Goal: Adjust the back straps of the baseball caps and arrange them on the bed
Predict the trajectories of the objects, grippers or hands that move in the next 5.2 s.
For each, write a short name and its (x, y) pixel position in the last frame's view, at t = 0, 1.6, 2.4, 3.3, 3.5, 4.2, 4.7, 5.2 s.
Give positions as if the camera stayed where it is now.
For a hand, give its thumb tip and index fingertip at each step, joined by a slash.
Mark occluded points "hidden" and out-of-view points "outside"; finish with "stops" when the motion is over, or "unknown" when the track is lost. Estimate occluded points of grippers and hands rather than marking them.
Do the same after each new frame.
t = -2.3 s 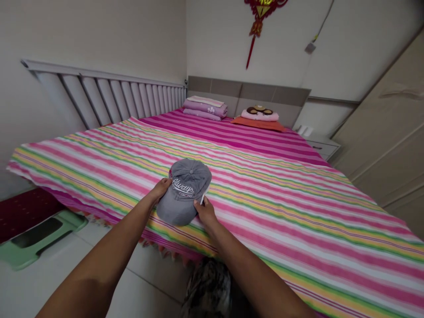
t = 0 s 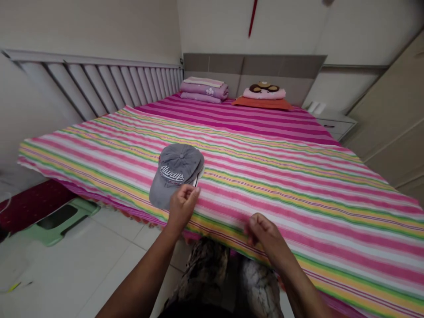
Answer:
gray "Always" baseball cap: (176, 173) (183, 177) (240, 241) (243, 260) (248, 278) (253, 307) (249, 315) (246, 315)
left hand: (196, 186)/(195, 194) (173, 187)/(162, 185) (198, 255)/(209, 231) (204, 216)/(221, 205) (226, 246)/(237, 226) (237, 232)/(238, 233) (248, 251)/(258, 241) (253, 257)/(259, 228)
right hand: (252, 217)/(251, 230) (221, 241)/(225, 248) (264, 217)/(242, 218) (280, 253)/(272, 241) (298, 264)/(287, 246) (336, 299)/(319, 297) (295, 248)/(279, 254) (263, 253)/(259, 258)

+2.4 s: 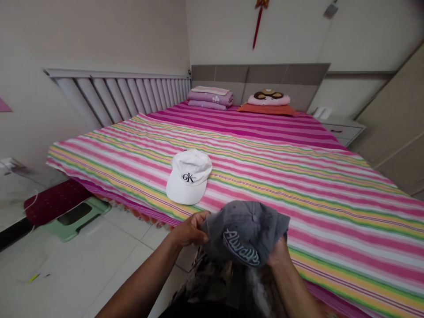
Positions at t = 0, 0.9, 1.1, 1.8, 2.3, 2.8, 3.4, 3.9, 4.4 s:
gray "Always" baseball cap: (245, 234) (249, 249) (254, 264) (258, 283) (255, 291) (253, 292) stops
left hand: (208, 242)/(216, 223) (213, 207)/(227, 199) (233, 232)/(242, 217) (242, 219)/(243, 222) (252, 233)/(261, 228) (256, 239)/(262, 217) (255, 240)/(256, 229) (250, 233)/(250, 224) (252, 236)/(255, 229)
right hand: (267, 212)/(247, 213) (281, 239)/(274, 232) (296, 246)/(287, 235) (326, 268)/(313, 270) (293, 232)/(279, 238) (265, 236)/(262, 243) (262, 227)/(264, 241) (258, 230)/(260, 249) (258, 230)/(261, 247)

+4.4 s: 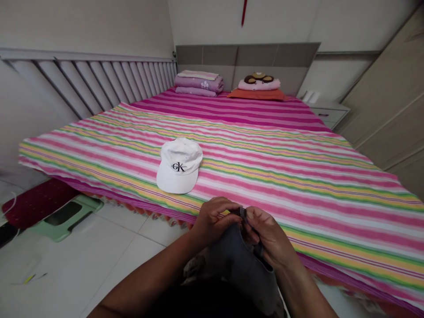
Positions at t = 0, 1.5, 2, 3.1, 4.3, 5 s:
gray "Always" baseball cap: (240, 265) (233, 259) (235, 261) (235, 264) stops
left hand: (242, 216)/(245, 210) (234, 212)/(226, 217) (243, 219)/(235, 221) (242, 228)/(241, 227) (242, 226)/(236, 223) (241, 228)/(238, 226)
right hand: (247, 211)/(249, 226) (241, 224)/(240, 218) (246, 213)/(241, 212) (243, 215)/(244, 220) (246, 213)/(246, 215) (241, 222)/(248, 221)

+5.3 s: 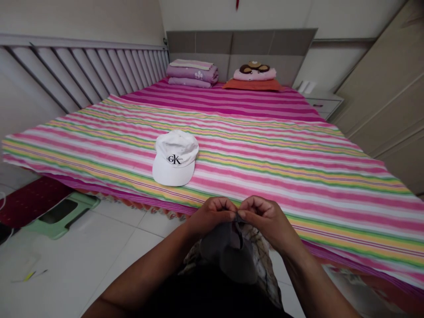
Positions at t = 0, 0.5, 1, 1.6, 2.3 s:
left hand: (237, 215)/(234, 214) (237, 215)/(236, 214) (239, 211)/(239, 212) (234, 213)/(236, 212) (227, 221)/(218, 217)
right hand: (239, 210)/(242, 211) (242, 217)/(235, 212) (238, 217)/(231, 213) (245, 216)/(247, 227) (242, 214)/(246, 227)

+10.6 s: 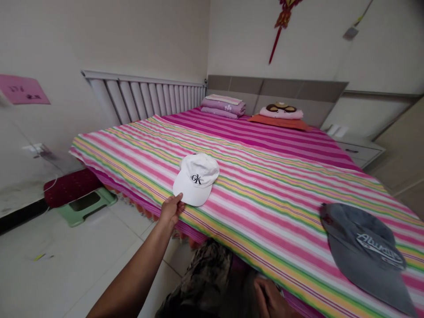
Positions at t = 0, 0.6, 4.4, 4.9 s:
white CK baseball cap: (197, 178) (255, 212) (285, 281) (291, 290)
left hand: (183, 193)/(177, 199) (225, 244)/(229, 224) (255, 211)/(284, 232) (256, 219)/(282, 241)
right hand: (257, 285)/(251, 284) (309, 247)/(270, 230) unknown

